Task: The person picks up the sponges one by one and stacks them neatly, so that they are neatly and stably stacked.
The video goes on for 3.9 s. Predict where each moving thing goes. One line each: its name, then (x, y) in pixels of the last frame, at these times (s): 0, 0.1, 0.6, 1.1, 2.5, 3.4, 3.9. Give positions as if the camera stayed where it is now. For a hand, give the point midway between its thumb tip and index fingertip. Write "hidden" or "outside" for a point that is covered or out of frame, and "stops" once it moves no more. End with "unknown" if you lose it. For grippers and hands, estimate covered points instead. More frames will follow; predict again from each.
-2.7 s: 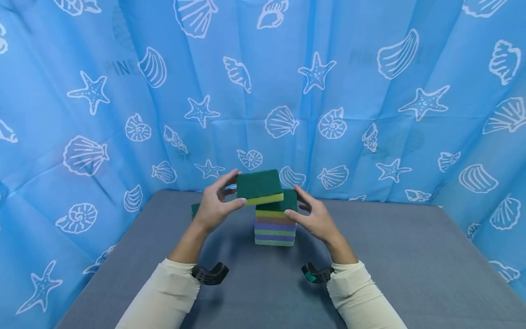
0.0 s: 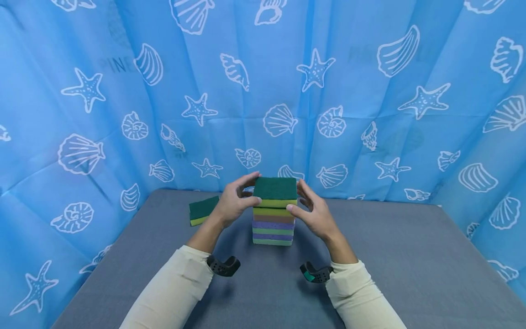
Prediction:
left hand: (265, 185) (265, 185) (265, 185) (260, 182) (204, 192) (199, 205) (199, 210)

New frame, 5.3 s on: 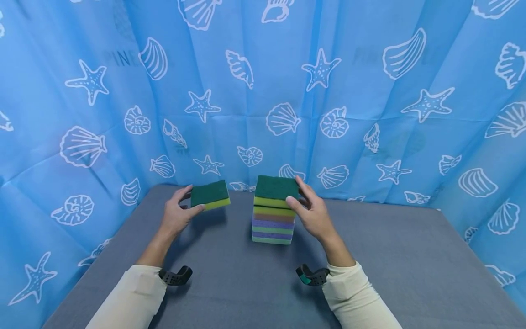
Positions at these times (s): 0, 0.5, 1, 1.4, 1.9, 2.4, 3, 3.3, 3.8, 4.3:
yellow sponge with green scouring top: (210, 196) (212, 192) (217, 186) (226, 178) (244, 174) (261, 175) (275, 176) (278, 179) stops
left hand: (203, 195) (205, 191) (208, 185) (217, 176) (237, 171) (254, 170) (267, 172) (271, 174) stops

